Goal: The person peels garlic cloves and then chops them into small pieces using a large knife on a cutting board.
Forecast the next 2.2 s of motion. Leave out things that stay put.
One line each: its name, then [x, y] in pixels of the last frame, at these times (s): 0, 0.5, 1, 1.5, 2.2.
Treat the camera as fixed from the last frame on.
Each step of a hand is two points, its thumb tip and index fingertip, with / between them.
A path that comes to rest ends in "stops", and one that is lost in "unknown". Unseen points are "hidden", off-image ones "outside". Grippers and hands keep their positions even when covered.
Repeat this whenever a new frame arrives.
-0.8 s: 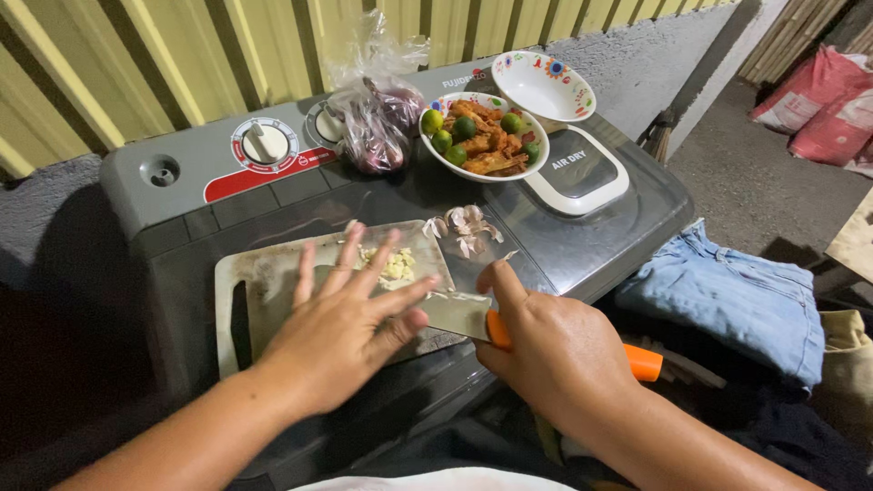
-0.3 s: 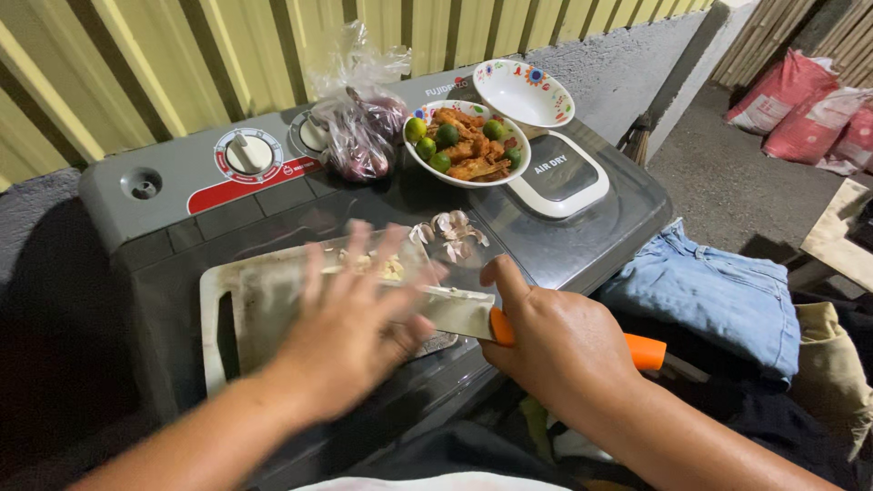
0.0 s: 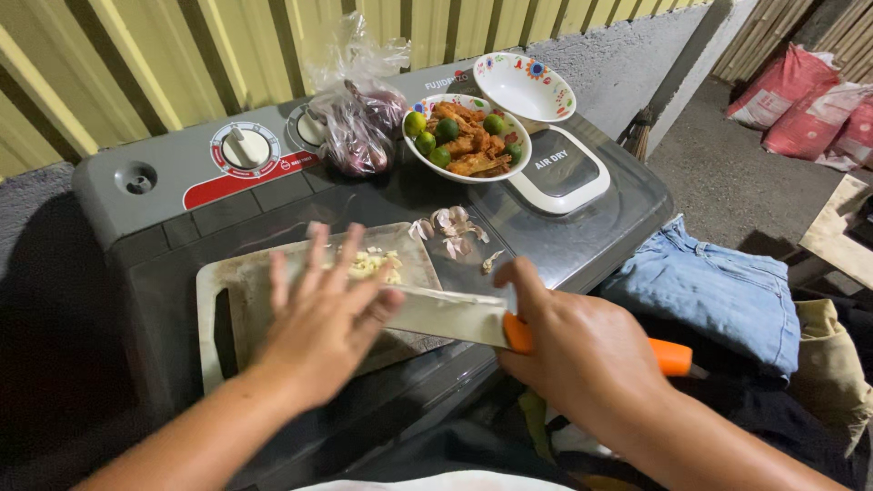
large knife with orange handle: [488, 322] [439, 349] [449, 317] [411, 323] [445, 295]
left hand: [394, 305]/[397, 257] [320, 265]/[315, 257] [326, 267]/[323, 255] [313, 289]/[312, 276] [348, 262]/[324, 237]
right hand: [503, 359]/[508, 281] [501, 389]/[501, 338] [478, 355]/[483, 340] [451, 360]/[451, 338] [472, 328]/[484, 334]

